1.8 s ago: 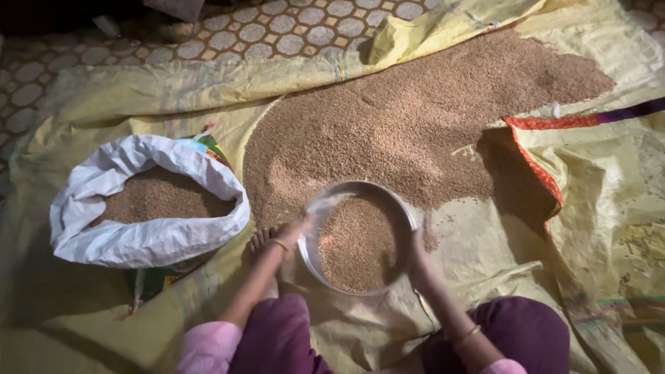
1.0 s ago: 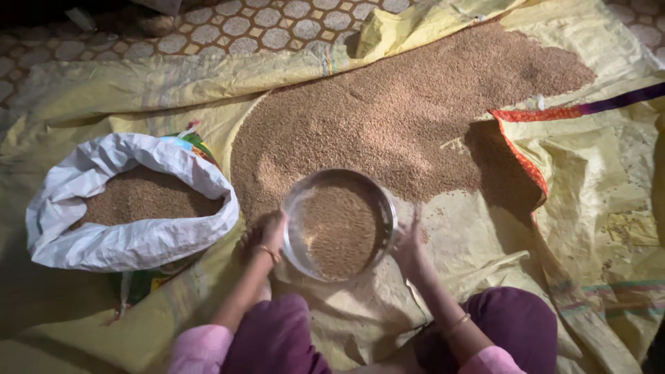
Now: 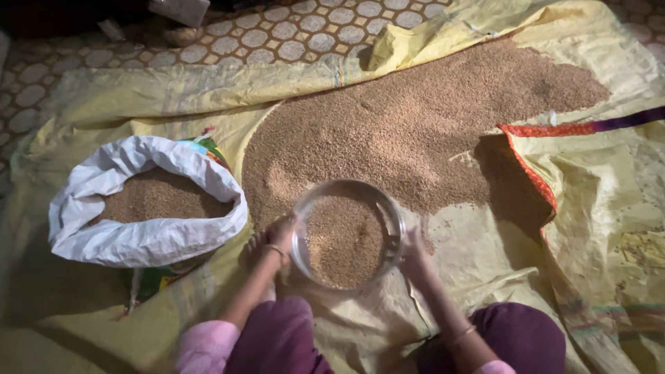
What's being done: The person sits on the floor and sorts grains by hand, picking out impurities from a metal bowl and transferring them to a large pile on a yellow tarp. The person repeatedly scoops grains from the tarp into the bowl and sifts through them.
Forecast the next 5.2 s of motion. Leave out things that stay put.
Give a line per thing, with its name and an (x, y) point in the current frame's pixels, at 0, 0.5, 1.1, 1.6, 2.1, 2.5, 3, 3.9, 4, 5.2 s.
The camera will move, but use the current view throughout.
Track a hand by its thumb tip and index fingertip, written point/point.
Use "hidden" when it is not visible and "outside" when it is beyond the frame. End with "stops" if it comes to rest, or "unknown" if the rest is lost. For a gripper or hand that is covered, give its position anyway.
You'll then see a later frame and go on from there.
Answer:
round metal sieve with grain: (347, 236) (366, 247) (365, 239) (345, 241) (345, 239) (357, 246) (335, 245) (347, 245) (345, 247) (366, 192)
left hand: (296, 225)/(285, 219) (307, 230)/(306, 234) (314, 230)/(311, 231) (294, 214)/(298, 225) (295, 221)/(291, 221) (293, 240)/(270, 229) (292, 217)/(288, 220) (294, 224)/(283, 223) (294, 227)/(280, 226) (309, 186)/(308, 179)
right hand: (416, 230)/(400, 225) (432, 231)/(409, 234) (438, 230)/(407, 236) (381, 271)/(383, 255) (409, 233)/(392, 236) (407, 231)/(382, 238) (405, 239)/(383, 248) (390, 249)/(384, 245) (393, 246)/(390, 241) (439, 187)/(426, 181)

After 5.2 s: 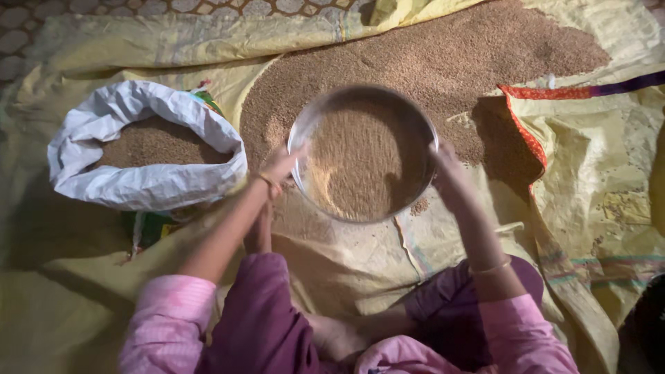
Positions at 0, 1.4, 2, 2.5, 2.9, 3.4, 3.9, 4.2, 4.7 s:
round metal sieve with grain: (363, 154) (354, 225) (353, 233) (397, 166) (409, 72) (401, 169) (394, 247) (394, 244) (390, 239)
left hand: (305, 147)/(304, 141) (317, 221)/(312, 197) (314, 219)/(309, 207) (325, 149)/(328, 161) (314, 54)/(322, 72) (337, 164)/(337, 160) (348, 222)/(348, 212) (353, 218)/(355, 204) (351, 211)/(353, 200)
right hand: (436, 147)/(423, 144) (392, 223)/(394, 229) (393, 231)/(401, 229) (490, 164)/(483, 155) outside (622, 123)/(603, 124) (513, 225)/(516, 218) (425, 237)/(426, 227) (361, 255)/(355, 238)

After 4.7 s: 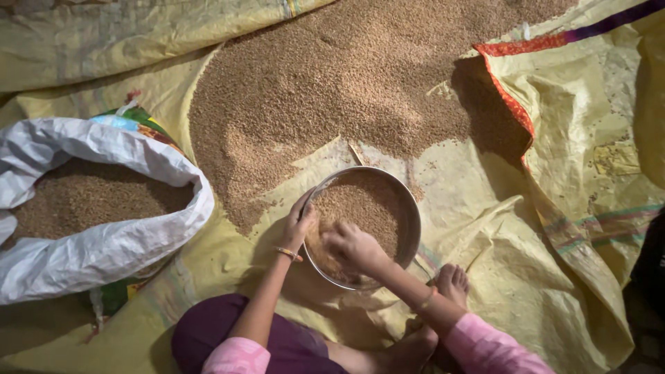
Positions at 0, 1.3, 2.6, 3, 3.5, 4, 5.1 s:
right hand: (333, 255)/(323, 238) (383, 207)/(379, 194) (340, 228)/(326, 227) (392, 189)/(378, 184) (358, 210)/(350, 195) (352, 216)/(349, 205) (353, 195)/(360, 194)

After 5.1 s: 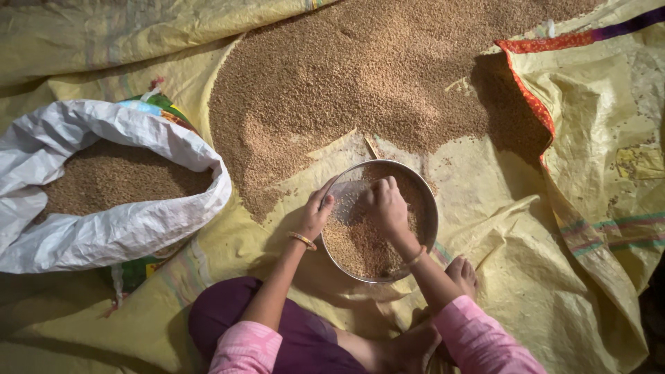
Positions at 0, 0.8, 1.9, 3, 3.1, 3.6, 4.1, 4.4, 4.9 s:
right hand: (369, 190)/(375, 189) (373, 210)/(353, 192) (374, 203)/(358, 179) (376, 210)/(367, 194) (376, 209)/(364, 192) (369, 215)/(362, 203) (372, 217)/(356, 198) (373, 211)/(364, 191) (373, 217)/(362, 192)

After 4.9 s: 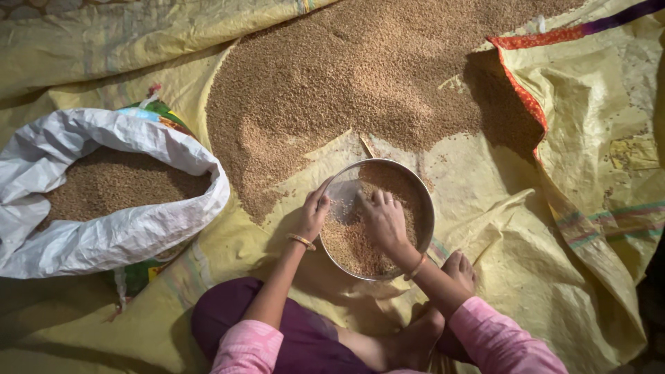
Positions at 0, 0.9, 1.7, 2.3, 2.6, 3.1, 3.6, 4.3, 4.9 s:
right hand: (371, 215)/(359, 191) (334, 224)/(333, 196) (335, 228)/(333, 200) (356, 197)/(368, 175) (360, 194)/(371, 174) (356, 195)/(371, 173) (357, 195)/(368, 175) (362, 191)/(370, 182) (360, 194)/(373, 181)

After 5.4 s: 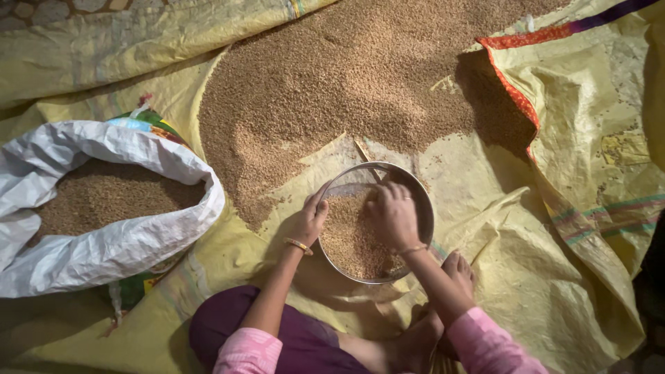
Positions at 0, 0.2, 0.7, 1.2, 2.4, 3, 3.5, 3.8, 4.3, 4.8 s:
right hand: (365, 207)/(373, 195) (387, 209)/(411, 192) (327, 219)/(327, 201) (361, 224)/(363, 221) (363, 210)/(383, 182) (353, 213)/(376, 182) (355, 208)/(379, 181) (359, 202)/(379, 178) (359, 204)/(366, 187) (374, 184)/(375, 181)

